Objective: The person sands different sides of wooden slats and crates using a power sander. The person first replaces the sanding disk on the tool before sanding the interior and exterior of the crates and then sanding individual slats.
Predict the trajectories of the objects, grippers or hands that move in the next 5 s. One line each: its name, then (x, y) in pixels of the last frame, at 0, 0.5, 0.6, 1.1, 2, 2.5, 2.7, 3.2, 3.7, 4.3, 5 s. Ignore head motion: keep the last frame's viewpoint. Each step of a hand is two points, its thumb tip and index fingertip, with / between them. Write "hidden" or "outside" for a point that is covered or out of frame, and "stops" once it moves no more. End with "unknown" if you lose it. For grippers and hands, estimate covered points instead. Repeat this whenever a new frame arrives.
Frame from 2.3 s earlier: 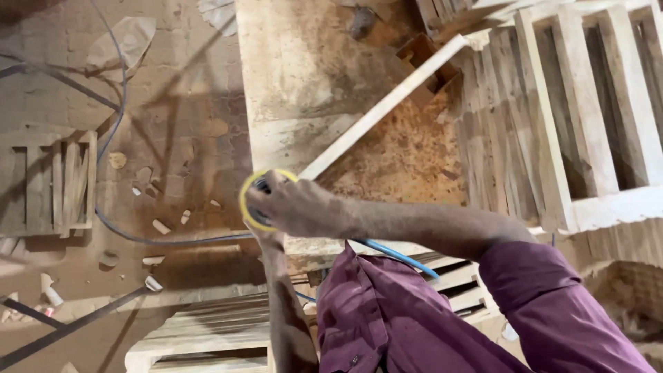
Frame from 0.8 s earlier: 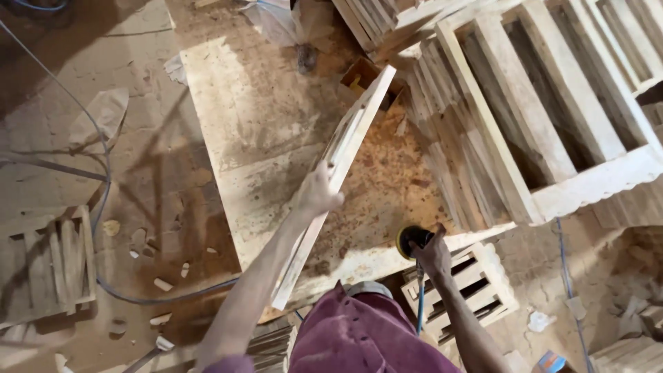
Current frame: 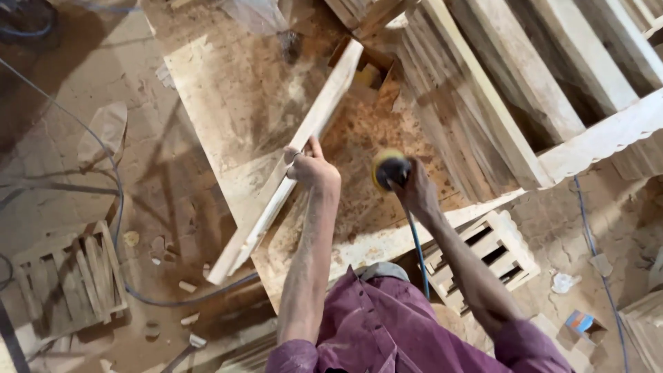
yellow and black power sander: (391, 171) (333, 107) (328, 121) (289, 207) (329, 122) (283, 212) (293, 189) (338, 134) (309, 196) (329, 146) (410, 187)
slatted wooden crate panel: (290, 166) (294, 160) (296, 158) (290, 168) (287, 146) (271, 160) (270, 160) (279, 140) (264, 168) (254, 157) (295, 142)
left hand: (288, 147)/(294, 155) (266, 209)/(263, 219) (268, 207)/(266, 218) (265, 194)/(263, 185) (265, 188)/(251, 197) (250, 178)/(240, 192) (242, 176)/(231, 188) (239, 175)/(226, 184) (235, 176)/(223, 183) (206, 161)/(201, 180) (299, 154)/(287, 153)
right hand: (389, 183)/(407, 160) (329, 108)/(346, 86) (323, 120)/(339, 98) (281, 224)/(291, 203) (323, 121)/(340, 100) (289, 219)/(291, 203) (298, 199)/(304, 185) (339, 139)/(351, 115) (310, 197)/(312, 180) (330, 155)/(342, 134) (411, 199)/(430, 180)

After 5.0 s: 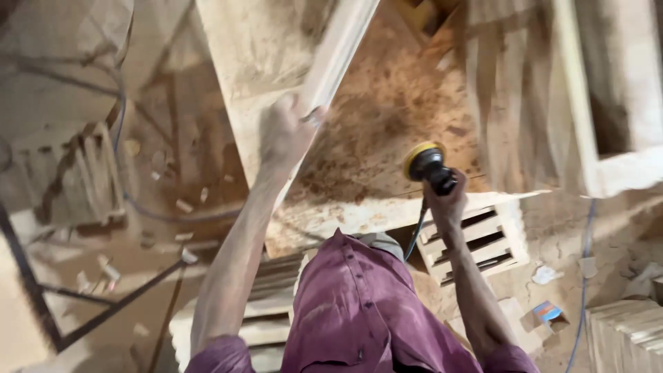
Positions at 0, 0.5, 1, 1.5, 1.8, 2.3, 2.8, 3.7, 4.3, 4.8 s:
yellow and black power sander: (429, 167) (655, 51) outside outside outside outside outside (319, 119) (274, 207) (280, 213)
slatted wooden crate panel: (319, 93) (351, 126) (305, 113) (320, 126) (316, 132) (307, 133) (307, 120) (313, 160) (333, 167) (345, 161)
left hand: (320, 110)/(306, 104) (264, 235)/(228, 187) (261, 202)/(237, 185) (281, 210)/(258, 192) (279, 211)/(253, 192) (283, 206)/(254, 188) (280, 203)/(254, 185) (295, 209)/(269, 187) (313, 216)/(294, 204) (311, 224)/(293, 199)
right hand: (426, 180)/(453, 166) outside outside outside outside outside outside (315, 128)/(323, 72) (270, 233)/(254, 186) (282, 243)/(272, 199)

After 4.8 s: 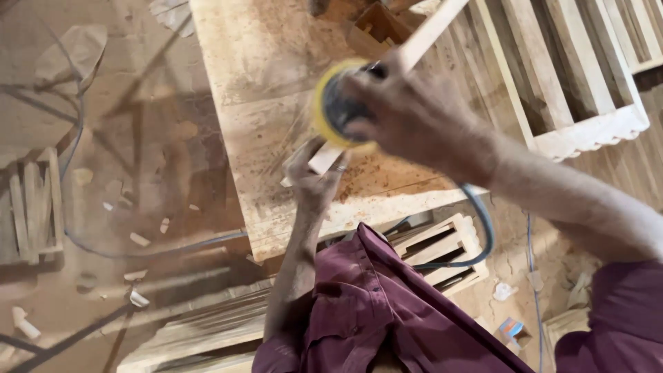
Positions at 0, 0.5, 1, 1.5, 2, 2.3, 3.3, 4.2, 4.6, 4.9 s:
yellow and black power sander: (347, 104) (429, 36) (374, 116) (491, 42) (519, 135) (511, 135) (399, 38) (343, 74) (272, 125) (338, 81)
slatted wooden crate panel: (373, 93) (361, 94) (367, 138) (381, 84) (392, 91) (353, 48) (323, 127) (313, 123) (325, 105) (314, 119)
left hand: (346, 149)/(331, 134) (315, 155)/(301, 133) (341, 161)/(318, 154) (320, 134)/(275, 112) (474, 28)/outside (326, 9)/outside (223, 192)/(228, 196) (227, 186)/(218, 184) (230, 175)/(234, 187) (225, 180)/(230, 186)
right hand: (346, 130)/(342, 94) (430, 55)/(445, 21) (370, 118)/(359, 93) (489, 61)/(518, 18) (516, 140)/(573, 123) (505, 139)/(546, 125) (398, 22)/(407, 7) (341, 61)/(341, 44) (263, 132)/(257, 112) (334, 81)/(338, 66)

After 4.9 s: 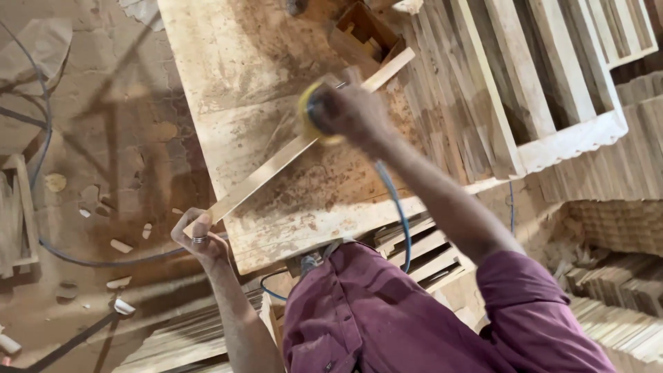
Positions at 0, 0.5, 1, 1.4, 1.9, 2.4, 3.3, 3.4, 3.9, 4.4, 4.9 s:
yellow and black power sander: (323, 110) (316, 112) (169, 231) (181, 227) (327, 100) (317, 134) (470, 67) (447, 73) (362, 89) (289, 184) (312, 154)
slatted wooden crate panel: (298, 145) (294, 145) (298, 151) (298, 145) (282, 139) (296, 172) (317, 117) (319, 107) (329, 111) (320, 126) (318, 127)
left hand: (202, 217)/(208, 220) (171, 237)/(211, 224) (179, 220)/(192, 210) (177, 203)/(204, 198) (165, 217)/(191, 216) (179, 262)/(214, 242) (181, 166)/(212, 165) (216, 151)/(217, 154) (274, 185)/(254, 196) (275, 186)/(259, 189) (282, 164)/(274, 163)
right hand: (319, 110)/(324, 93) (315, 111)/(320, 85) (173, 244)/(161, 225) (179, 234)/(168, 214) (330, 108)/(345, 90) (300, 136)/(304, 122) (456, 79)/(511, 53) (434, 94)/(469, 72) (361, 80)/(378, 62) (279, 193)/(298, 173) (301, 159)/(327, 137)

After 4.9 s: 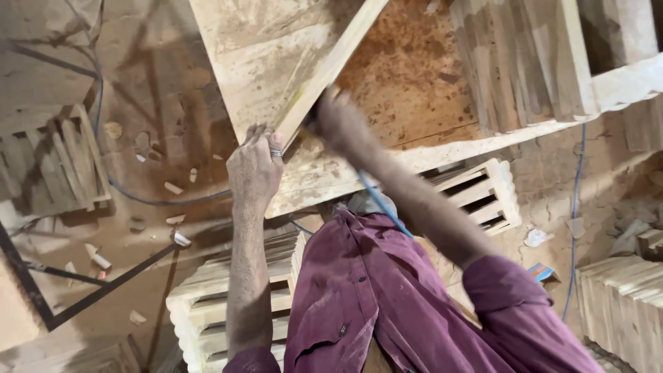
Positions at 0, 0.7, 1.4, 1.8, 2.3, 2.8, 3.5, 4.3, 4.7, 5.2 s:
yellow and black power sander: (318, 112) (315, 92) (362, 52) (355, 59) (299, 147) (364, 54) (363, 60) (311, 147) (346, 108) (366, 122)
slatted wooden crate panel: (316, 83) (326, 68) (335, 52) (309, 72) (301, 89) (319, 73) (322, 43) (300, 70) (291, 72) (323, 33)
left hand: (275, 130)/(270, 126) (262, 119)/(262, 120) (284, 120)/(264, 128) (280, 122)/(262, 134) (272, 112)/(257, 123) (266, 114)/(247, 117) (276, 106)/(257, 116) (260, 92)/(240, 104) (233, 93)/(219, 103) (322, 45)/(308, 55)
right hand: (305, 119)/(335, 91) (316, 105)/(329, 89) (351, 49)/(378, 32) (347, 60)/(370, 41) (292, 151)/(306, 135) (354, 67)/(374, 50) (358, 50)/(377, 41) (301, 154)/(316, 139) (348, 103)/(351, 106) (367, 132)/(384, 107)

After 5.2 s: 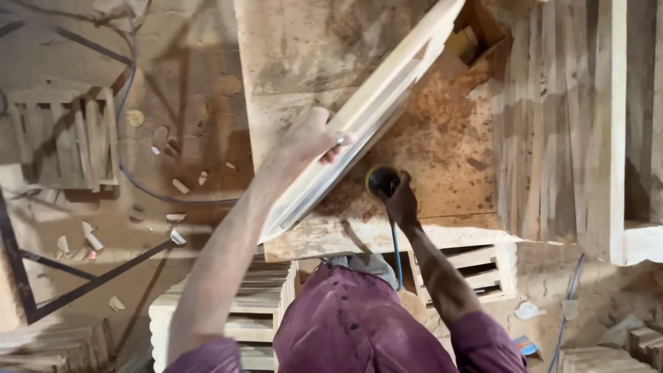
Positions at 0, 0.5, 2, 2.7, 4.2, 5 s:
yellow and black power sander: (382, 182) (422, 216) (360, 132) (368, 117) (371, 86) (356, 99)
slatted wooden crate panel: (357, 124) (333, 112) (341, 112) (315, 104) (343, 101) (334, 116)
left hand: (353, 139)/(337, 139) (363, 99)/(358, 103) (299, 150)/(274, 148) (265, 113)/(244, 114) (321, 137)/(294, 132) (319, 150)/(305, 142)
right hand: (380, 192)/(404, 172) (414, 223)/(437, 213) (357, 127)/(365, 131) (355, 128)/(369, 114) (366, 82)/(386, 68) (355, 111)/(382, 83)

